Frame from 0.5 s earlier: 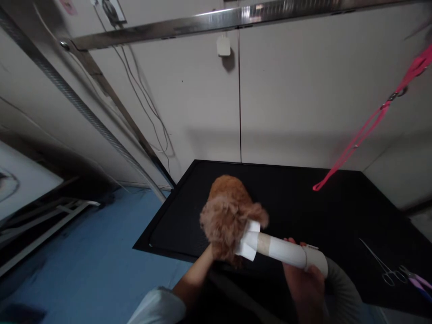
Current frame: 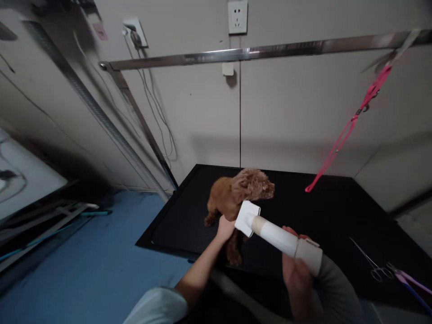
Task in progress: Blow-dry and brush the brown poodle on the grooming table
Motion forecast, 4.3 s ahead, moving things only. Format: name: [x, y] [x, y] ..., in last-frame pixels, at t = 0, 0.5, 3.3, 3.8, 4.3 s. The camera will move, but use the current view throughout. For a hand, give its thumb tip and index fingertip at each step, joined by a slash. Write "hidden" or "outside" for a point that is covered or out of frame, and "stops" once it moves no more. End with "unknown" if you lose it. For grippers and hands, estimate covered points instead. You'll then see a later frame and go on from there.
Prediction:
brown poodle: [231, 197] [238, 198] [205, 162] stops
gray dryer hose with white brush nozzle: [278, 238] [267, 259] [255, 193] [247, 207] [224, 204]
left hand: [242, 217]/[238, 215] [240, 227]/[239, 228] [212, 164]/[214, 174] [214, 174]/[212, 173] [217, 177]/[214, 175]
right hand: [298, 258]/[298, 237] [284, 267]/[287, 258] [272, 203]/[272, 197] [247, 210]/[251, 204] [219, 213]/[218, 208]

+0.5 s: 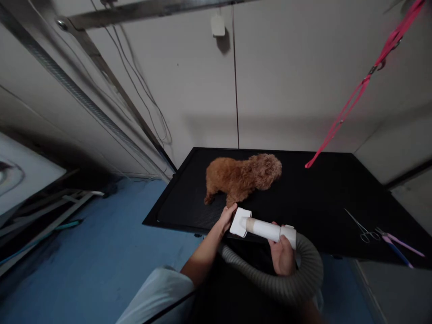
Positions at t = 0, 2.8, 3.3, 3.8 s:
brown poodle: [236, 177] [197, 137] [197, 140] [199, 140]
gray dryer hose with white brush nozzle: [265, 229] [252, 169] [244, 185] [222, 182]
left hand: [239, 204]/[238, 205] [205, 141]/[208, 150] [208, 151]/[206, 150] [211, 153]/[208, 152]
right hand: [280, 235]/[283, 227] [270, 178]/[270, 173] [245, 188]/[249, 181] [217, 191]/[216, 186]

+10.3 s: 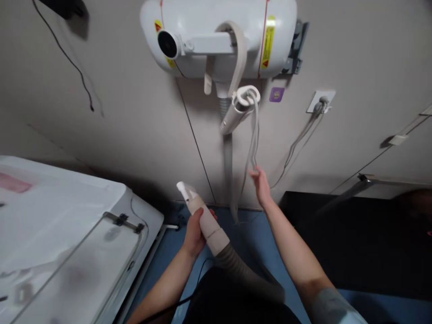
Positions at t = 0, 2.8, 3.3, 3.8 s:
gray dryer hose with white brush nozzle: [205, 219] hidden [288, 117] [288, 117]
white hair dryer with curved neck hook: [236, 112] hidden [188, 211] outside

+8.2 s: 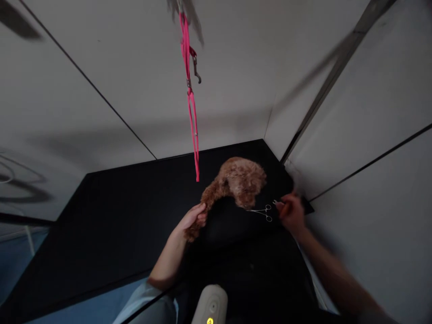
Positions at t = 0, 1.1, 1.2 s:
slicker brush with orange-brown handle: [285, 210] [242, 214] [224, 229]
left hand: [208, 204]/[203, 211] [224, 236]/[223, 246] [225, 237]/[224, 246]
right hand: [268, 210]/[268, 206] [237, 214]/[236, 213] [234, 214]/[234, 216]

